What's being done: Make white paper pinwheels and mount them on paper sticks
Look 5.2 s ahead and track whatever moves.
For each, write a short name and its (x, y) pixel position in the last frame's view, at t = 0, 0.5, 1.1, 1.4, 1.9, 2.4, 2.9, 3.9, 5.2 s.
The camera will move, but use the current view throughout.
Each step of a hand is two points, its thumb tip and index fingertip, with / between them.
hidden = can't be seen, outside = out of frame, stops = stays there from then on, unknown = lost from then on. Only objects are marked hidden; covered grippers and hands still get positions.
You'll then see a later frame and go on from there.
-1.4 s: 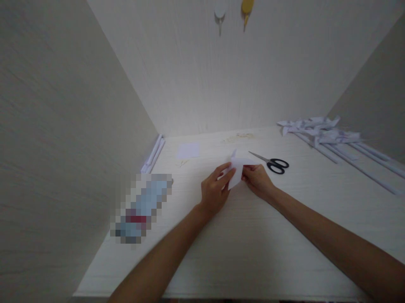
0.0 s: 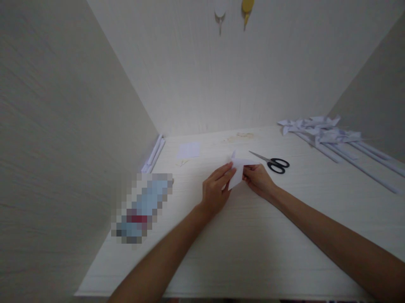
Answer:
white paper pinwheel head: (238, 168) (231, 173) (232, 173) (231, 173) (230, 175) (230, 175) (230, 176) (228, 176) (220, 168)
left hand: (232, 181)/(239, 170) (227, 173)/(231, 169) (226, 175)/(229, 172) (226, 176)/(229, 174) (224, 178)/(228, 177) (224, 178)/(229, 177) (224, 179)/(230, 178) (221, 180)/(227, 184) (221, 174)/(226, 177)
right hand: (236, 170)/(240, 173) (235, 169)/(236, 173) (238, 173)/(234, 175) (238, 173)/(234, 177) (236, 175)/(233, 178) (235, 171)/(235, 172) (235, 174)/(234, 176) (233, 174)/(232, 175) (246, 160)/(244, 162)

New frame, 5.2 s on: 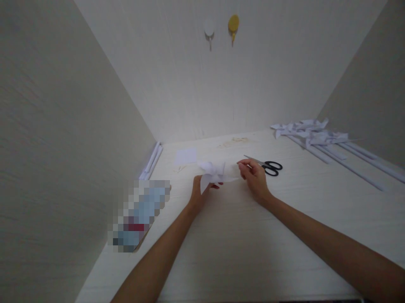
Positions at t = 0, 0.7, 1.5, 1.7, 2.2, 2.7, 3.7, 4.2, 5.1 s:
white paper pinwheel head: (215, 173) (226, 172) (225, 180) (227, 181) (227, 183) (228, 184) (225, 181) (225, 182) (226, 176)
left hand: (216, 179)/(221, 182) (223, 178)/(223, 167) (222, 180)/(221, 179) (223, 181)/(222, 181) (222, 182)/(224, 182) (224, 184)/(225, 185) (222, 183)/(224, 185) (222, 182)/(223, 185) (226, 182)/(227, 179)
right hand: (240, 165)/(239, 167) (231, 181)/(230, 182) (234, 183)/(226, 184) (233, 181)/(227, 184) (233, 181)/(228, 183) (231, 182)/(229, 186) (230, 181)/(227, 183) (229, 181)/(228, 183) (229, 180)/(233, 177)

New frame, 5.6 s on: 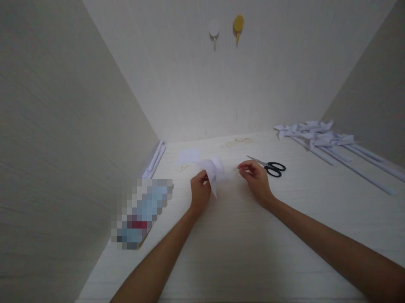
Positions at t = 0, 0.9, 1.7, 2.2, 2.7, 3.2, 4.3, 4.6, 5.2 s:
white paper pinwheel head: (213, 173) (228, 179) (238, 169) (237, 166) (238, 165) (241, 164) (237, 170) (234, 169) (230, 170)
rolled white paper stick: (154, 159) (154, 159) (154, 159) (158, 153) (176, 166) (215, 196) (204, 208) (204, 212) (205, 214)
left hand: (214, 178)/(218, 176) (224, 182)/(228, 182) (200, 163)/(201, 164) (154, 161)/(154, 161) unknown
right hand: (240, 170)/(240, 168) (232, 182)/(230, 182) (239, 172)/(240, 169) (238, 174)/(238, 172) (240, 170)/(242, 168) (243, 169)/(245, 167) (239, 172)/(241, 169) (237, 172)/(238, 170) (234, 176)/(234, 174)

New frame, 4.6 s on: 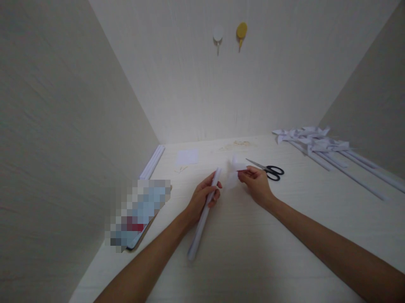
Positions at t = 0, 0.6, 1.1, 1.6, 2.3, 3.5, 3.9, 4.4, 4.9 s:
white paper pinwheel head: (234, 172) (230, 173) (230, 173) (229, 175) (228, 176) (229, 182) (229, 182) (229, 183) (226, 181)
rolled white paper stick: (205, 214) (206, 217) (206, 217) (206, 217) (205, 219) (205, 227) stops
left hand: (219, 188)/(221, 173) (222, 186)/(219, 170) (222, 188)/(219, 172) (223, 189)/(220, 172) (223, 190)/(223, 174) (221, 181)/(222, 188) (222, 182)/(222, 190) (223, 182)/(223, 190) (221, 180)/(221, 189)
right hand: (237, 175)/(238, 173) (234, 178)/(234, 177) (234, 179)/(233, 178) (233, 179)/(232, 179) (232, 181)/(231, 182) (236, 186)/(233, 190) (236, 187)/(233, 192) (237, 187)/(233, 193) (233, 185)/(231, 187)

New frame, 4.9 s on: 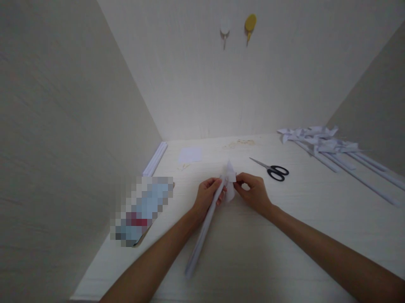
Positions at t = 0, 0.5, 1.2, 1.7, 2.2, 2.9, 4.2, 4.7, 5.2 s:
white paper pinwheel head: (229, 179) (228, 179) (229, 179) (214, 168) (207, 162) (209, 154) (214, 144) (211, 149) (209, 152)
rolled white paper stick: (206, 225) (205, 227) (212, 229) (210, 222) (219, 214) (222, 197) (224, 189) (224, 190) (223, 185)
left hand: (224, 178)/(224, 187) (224, 179)/(224, 187) (225, 179)/(225, 185) (211, 175)/(214, 179) (209, 171)/(211, 175) (220, 179)/(218, 174) (223, 181)/(226, 177) stops
right hand: (236, 184)/(233, 186) (234, 185)/(231, 185) (232, 182)/(231, 182) (233, 181)/(239, 187) (216, 214)/(232, 212) (219, 204)/(232, 204) (220, 199)/(233, 201) stops

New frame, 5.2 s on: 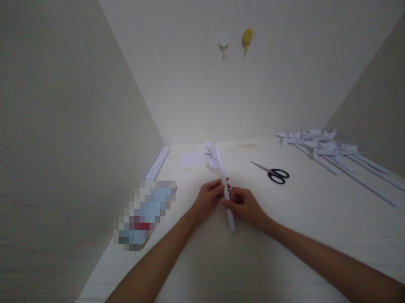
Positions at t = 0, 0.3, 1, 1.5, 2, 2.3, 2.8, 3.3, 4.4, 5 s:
white paper pinwheel head: (211, 156) (211, 156) (217, 149) (216, 150) (214, 150) (210, 152) (204, 156) (203, 151) (207, 155) (214, 154)
left hand: (226, 186)/(228, 180) (226, 188)/(228, 180) (226, 188)/(229, 182) (227, 189)/(228, 184) (228, 188)/(228, 183) (228, 188)/(230, 182) (227, 189)/(229, 184) (228, 188)/(230, 186) (225, 187)/(227, 187) (221, 184)/(221, 192)
right hand: (222, 202)/(234, 204) (222, 202)/(234, 204) (222, 202)/(232, 203) (222, 202)/(232, 203) (223, 200)/(235, 203) (223, 202)/(235, 201) (223, 199)/(225, 201) (222, 201)/(224, 207) (224, 200)/(224, 203) (224, 198)/(227, 200)

